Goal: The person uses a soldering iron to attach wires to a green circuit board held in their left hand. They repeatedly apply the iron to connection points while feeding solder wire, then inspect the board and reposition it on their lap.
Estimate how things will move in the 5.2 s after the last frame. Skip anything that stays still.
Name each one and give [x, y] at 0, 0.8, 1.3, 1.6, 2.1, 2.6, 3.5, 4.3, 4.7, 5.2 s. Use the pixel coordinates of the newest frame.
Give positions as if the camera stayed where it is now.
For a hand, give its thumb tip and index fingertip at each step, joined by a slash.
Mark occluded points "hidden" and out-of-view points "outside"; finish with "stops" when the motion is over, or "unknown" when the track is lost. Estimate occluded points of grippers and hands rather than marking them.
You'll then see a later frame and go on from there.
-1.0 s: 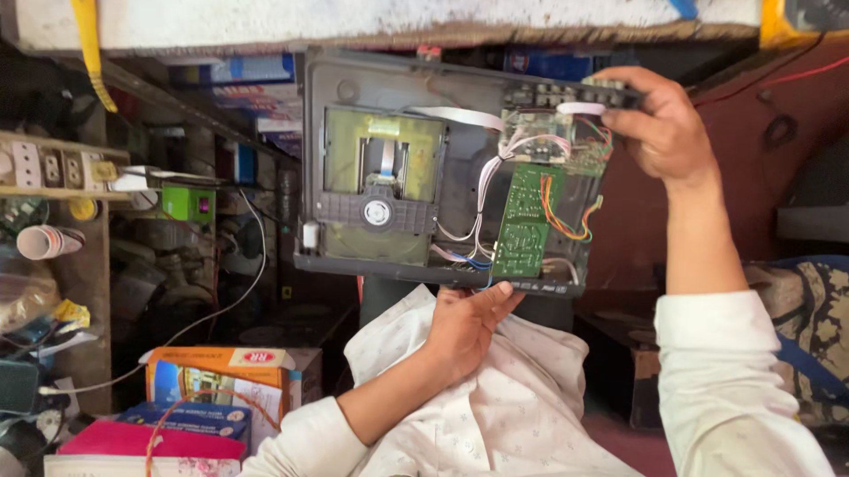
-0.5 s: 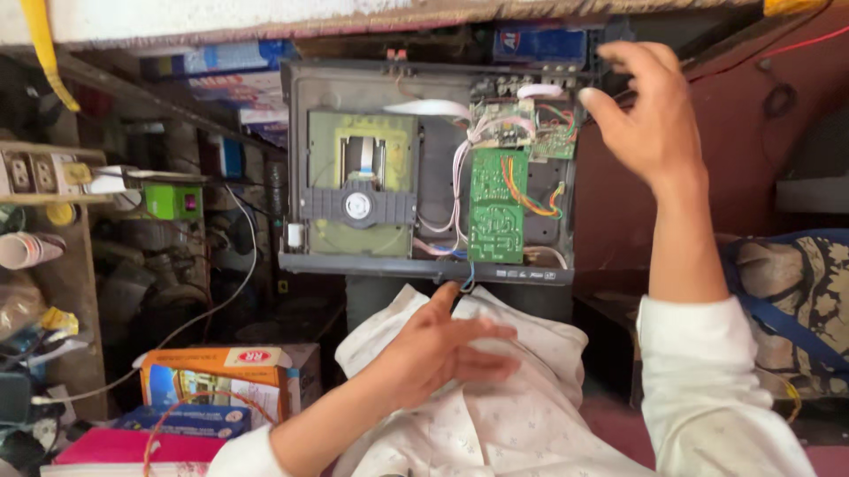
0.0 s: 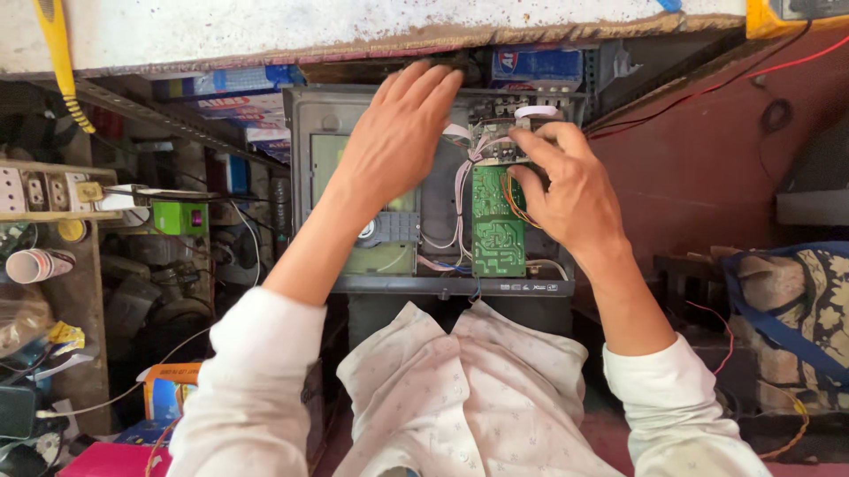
open gray DVD player chassis: [432, 189] [434, 229] stops
green circuit board with colored wires: [497, 220] [511, 244] [513, 244] [513, 242] [516, 241] [516, 241] [513, 241] [509, 251] stops
left hand: [448, 119]/[455, 76] [468, 152]/[477, 109] [482, 143]/[479, 107] [475, 140]/[476, 105] [475, 141]/[480, 107] [478, 139]/[482, 106] [481, 136]/[479, 105] [501, 188]/[494, 105] [475, 192]/[497, 109] [491, 184]/[489, 108]
right hand: [516, 173]/[517, 137] [516, 185]/[523, 168] [520, 188]/[529, 173] [511, 182]/[519, 158] [517, 177]/[519, 159] [519, 176]/[520, 158] [520, 172]/[523, 157] [527, 197]/[538, 160] [532, 190]/[537, 156] [528, 189]/[534, 151]

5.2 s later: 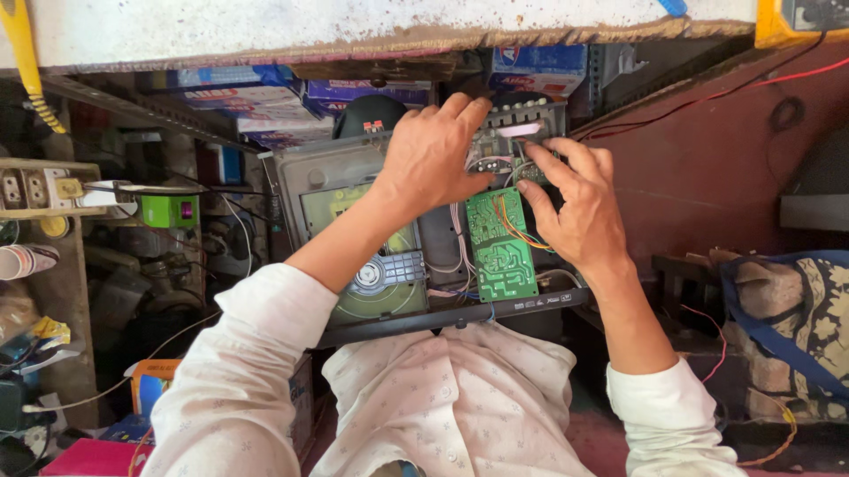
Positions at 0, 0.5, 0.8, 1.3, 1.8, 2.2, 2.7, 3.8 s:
open gray DVD player chassis: [428, 223] [430, 222] [432, 217] [440, 203] stops
green circuit board with colored wires: [501, 244] [506, 240] [509, 233] [513, 219] [521, 209] [538, 232] [536, 221] [524, 222]
left hand: [485, 181]/[483, 104] [489, 176]/[480, 97] [503, 171]/[479, 65] [534, 306]/[513, 274] [502, 278]/[501, 257] [485, 257]/[487, 251] [489, 237]/[488, 232] [505, 181]/[505, 166]
right hand: [522, 187]/[528, 148] [580, 161]/[588, 138] [607, 205]/[600, 195] [563, 215]/[563, 197] [577, 179]/[583, 169] [584, 188]/[590, 179] [578, 162]/[565, 151] [532, 165]/[534, 134]

